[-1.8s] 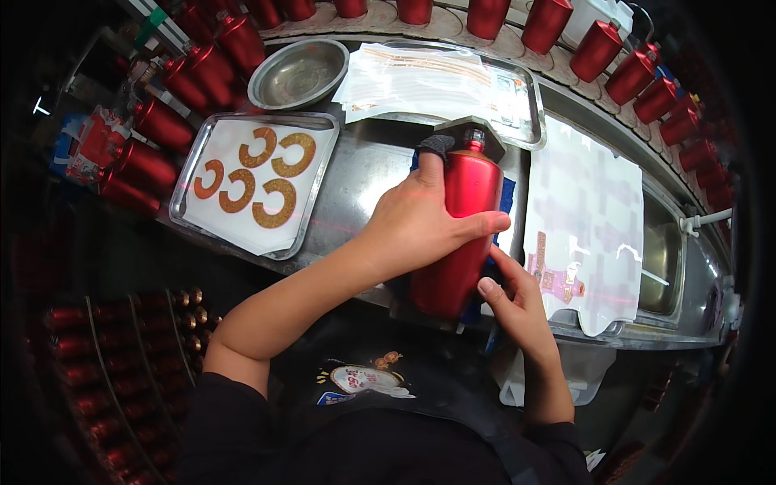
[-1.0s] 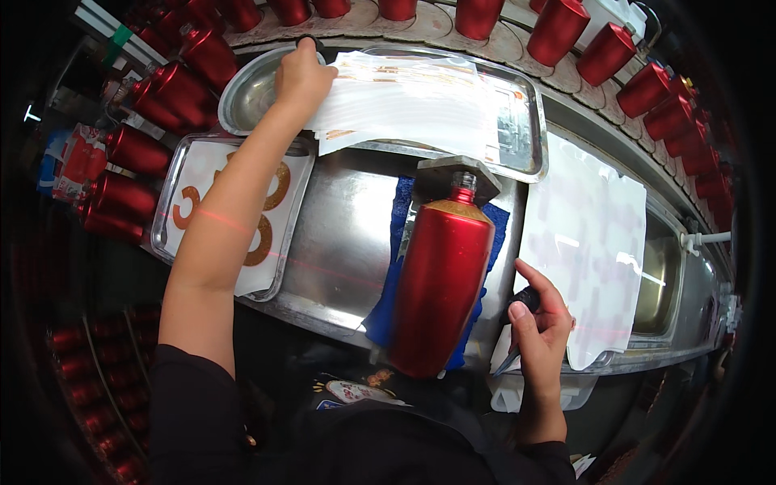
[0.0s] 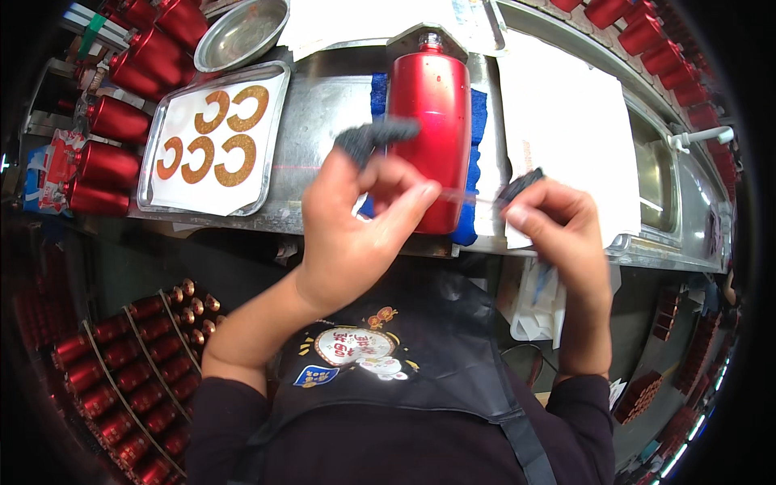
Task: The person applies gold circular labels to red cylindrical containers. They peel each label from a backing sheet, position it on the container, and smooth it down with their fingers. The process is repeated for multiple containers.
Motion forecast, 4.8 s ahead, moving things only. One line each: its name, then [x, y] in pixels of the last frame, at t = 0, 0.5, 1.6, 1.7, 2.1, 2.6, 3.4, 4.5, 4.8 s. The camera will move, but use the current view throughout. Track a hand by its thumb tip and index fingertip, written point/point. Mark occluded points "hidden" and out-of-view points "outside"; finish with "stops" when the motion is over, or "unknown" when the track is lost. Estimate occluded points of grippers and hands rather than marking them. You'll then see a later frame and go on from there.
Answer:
thin gold strip: [467, 195] [449, 213] [456, 214] stops
blue squeegee card: [538, 181] [509, 283] [514, 291] [513, 290] [513, 289] [512, 284] [515, 282] [514, 281] [510, 276]
left hand: [427, 189]/[403, 137] [411, 200]/[390, 172] [417, 200]/[394, 153] [415, 200]/[388, 160] [410, 197]/[387, 187] [411, 200]/[392, 162] [418, 203]/[395, 164] [404, 240]/[400, 217] [396, 235]/[408, 210]
right hand: [510, 215]/[510, 217] [484, 219]/[491, 225] [500, 224]/[504, 232] [500, 223]/[502, 232] [500, 217]/[502, 227] [501, 214]/[503, 224] stops

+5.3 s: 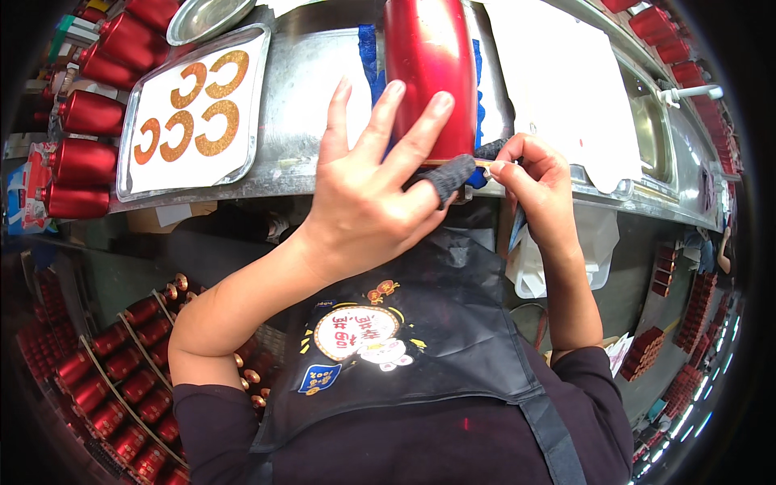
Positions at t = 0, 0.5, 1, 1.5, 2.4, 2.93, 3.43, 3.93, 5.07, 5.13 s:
red bottle: [432, 68] [432, 68] [432, 68] [432, 68] [432, 68] [432, 68] [432, 68] [430, 74] [420, 79] [419, 80]
thin gold strip: [446, 161] [441, 166] [449, 164] [448, 164] [448, 164] [433, 166] [445, 165] [435, 165] [423, 167] [424, 166]
blue squeegee card: [525, 236] [527, 242] [517, 234] [509, 228] hidden hidden hidden [505, 227] [496, 234] [497, 233]
left hand: [432, 195]/[428, 177] [404, 201]/[391, 141] [394, 200]/[401, 165] [439, 171]/[461, 139] [398, 191]/[424, 163] [398, 191]/[385, 135] [398, 200]/[404, 167] [425, 170]/[427, 110] [417, 172]/[411, 118] [409, 179]/[397, 124]
right hand: [494, 161]/[499, 168] [494, 171]/[498, 175] [498, 164]/[503, 169] [479, 167]/[481, 169] [492, 163]/[498, 170] [482, 172]/[488, 176] [495, 164]/[499, 169] [470, 168]/[474, 169] [460, 168]/[465, 171] [460, 171]/[465, 174]

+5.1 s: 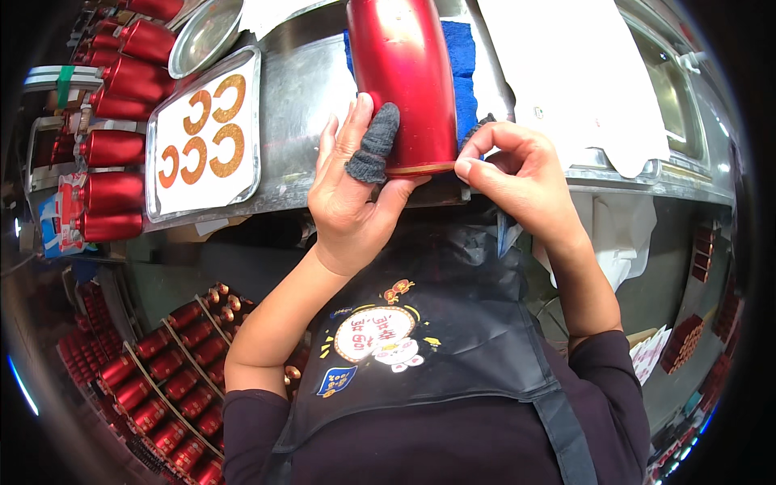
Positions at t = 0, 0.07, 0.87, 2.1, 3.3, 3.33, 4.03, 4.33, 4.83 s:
blue squeegee card: [506, 233] [506, 232] [513, 228] [473, 246] hidden hidden hidden hidden hidden
left hand: [420, 174]/[401, 122] [413, 181]/[389, 129] [423, 183]/[446, 153] [404, 183]/[395, 137] [395, 201]/[384, 172] [396, 201]/[385, 172] [396, 203]/[386, 173] [395, 204]/[387, 171] [394, 200]/[394, 169]
right hand: [462, 167]/[469, 168] [461, 170]/[469, 172] [470, 165]/[476, 167] [451, 172]/[461, 139] [408, 168]/[451, 126] [408, 168]/[451, 126] [413, 168]/[453, 125] [424, 162]/[454, 128] [424, 157]/[448, 128]

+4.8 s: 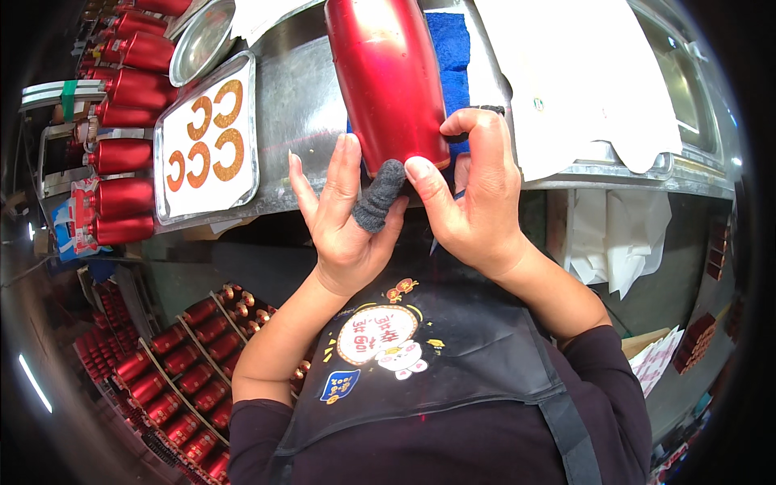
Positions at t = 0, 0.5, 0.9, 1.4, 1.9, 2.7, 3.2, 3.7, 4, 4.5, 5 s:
red bottle: [388, 80] [382, 70] [390, 71] [397, 70] [399, 52] [400, 72] [399, 76] [399, 80] [399, 85] [408, 80] [396, 67]
thin gold strip: [436, 165] [423, 164] [412, 163] [409, 160] [411, 163] [416, 168] [414, 178] [414, 187] [413, 192] [419, 188] [419, 181]
clear label decal with gold lettering: hidden hidden hidden hidden hidden hidden hidden [552, 29] [557, 19] [566, 0] outside
blue squeegee card: hidden [472, 218] hidden hidden hidden [601, 152] [615, 131] [614, 30] [600, 24] [598, 8] outside
left hand: [395, 200]/[392, 170] [430, 194]/[425, 190] [390, 176]/[392, 135] [404, 170]/[374, 112] [425, 150]/[438, 97] [415, 191]/[359, 105] [416, 205]/[356, 111] [412, 212]/[350, 114] [415, 213]/[347, 105] [426, 187]/[352, 79] [330, 96]/[289, 34]
right hand: [419, 158]/[443, 127] [480, 154]/[463, 125] [459, 197]/[439, 176] [463, 198]/[454, 175] [467, 211]/[443, 193] [570, 96]/[576, 62] [584, 85]/[608, 80] outside outside outside outside

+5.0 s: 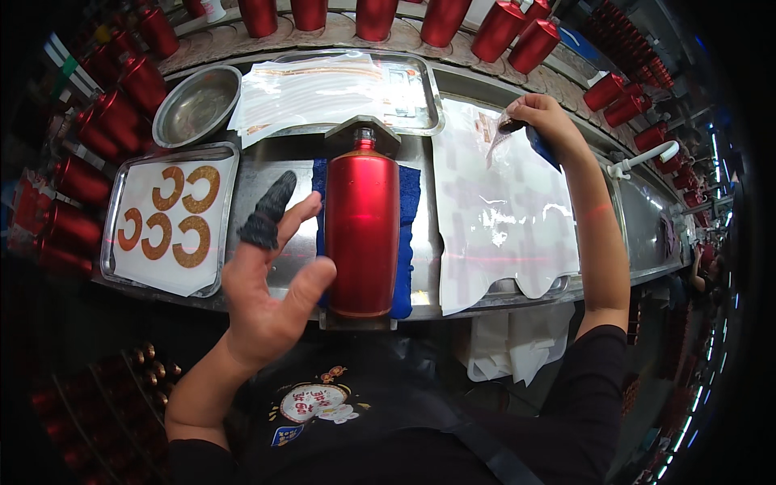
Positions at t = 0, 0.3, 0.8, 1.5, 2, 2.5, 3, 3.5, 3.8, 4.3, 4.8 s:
clear label decal with gold lettering: [498, 138] [465, 110] [374, 89] [368, 225] [367, 226] [366, 228] [366, 235] stops
blue squeegee card: [541, 145] [575, 134] [497, 111] [445, 330] [435, 336] [426, 324] hidden hidden hidden hidden hidden
left hand: [329, 264]/[300, 192] [382, 115]/[389, 152] [300, 60]/[305, 66] [308, 248]/[282, 249] [314, 261]/[287, 259] [290, 248]/[268, 222] [361, 270]/[367, 206] [365, 276]/[365, 206] [363, 275]/[359, 200] [365, 284]/[360, 209] [364, 292]/[362, 215]
right hand: [509, 106]/[509, 112] [510, 56]/[499, 74] [444, 31]/[427, 41] [432, 256]/[425, 258] [419, 268]/[412, 270] [431, 253]/[435, 229] [379, 268]/[381, 205] [379, 268]/[382, 199] [371, 257]/[373, 186] [376, 269]/[378, 196] [375, 271]/[377, 197]

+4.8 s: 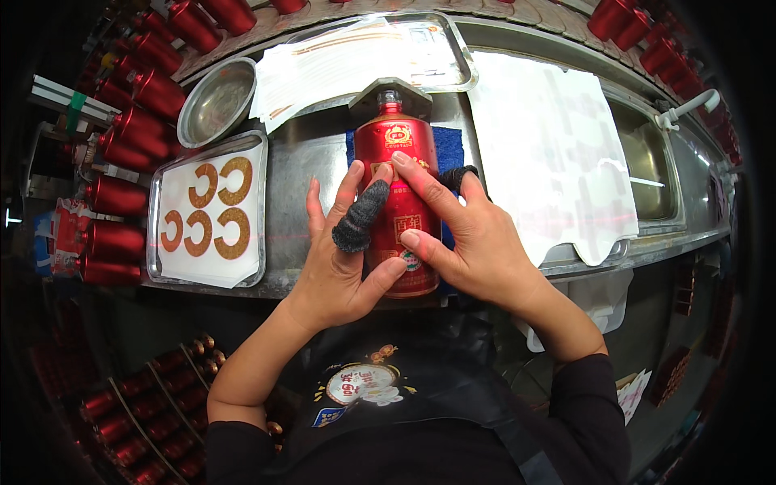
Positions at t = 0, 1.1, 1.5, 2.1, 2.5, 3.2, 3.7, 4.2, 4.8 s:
thin gold strip: [412, 292] [401, 290] [399, 290] [398, 290] [399, 291] [401, 289] [406, 291] [413, 293] [397, 298]
clear label decal with gold lettering: [405, 209] [404, 201] [401, 201] [401, 199] [402, 199] [402, 198] [403, 204] [416, 204] [420, 201]
blue squeegee card: hidden hidden [484, 291] [483, 286] [483, 283] [482, 291] [516, 211] [412, 123] [427, 228]
left hand: [403, 265]/[391, 184] [393, 262]/[365, 165] [374, 245]/[338, 158] [372, 236]/[333, 157] [384, 251]/[360, 166] [394, 262]/[368, 169] [401, 275]/[366, 173] [411, 279]/[352, 173] [404, 259]/[342, 175]
right hand: [412, 242]/[406, 163] [428, 247]/[423, 164] [424, 258]/[422, 163] [412, 240]/[413, 156] [424, 239]/[417, 160] [423, 264]/[419, 171] [507, 141]/[484, 132] [413, 120]/[408, 83] [431, 212]/[433, 181]

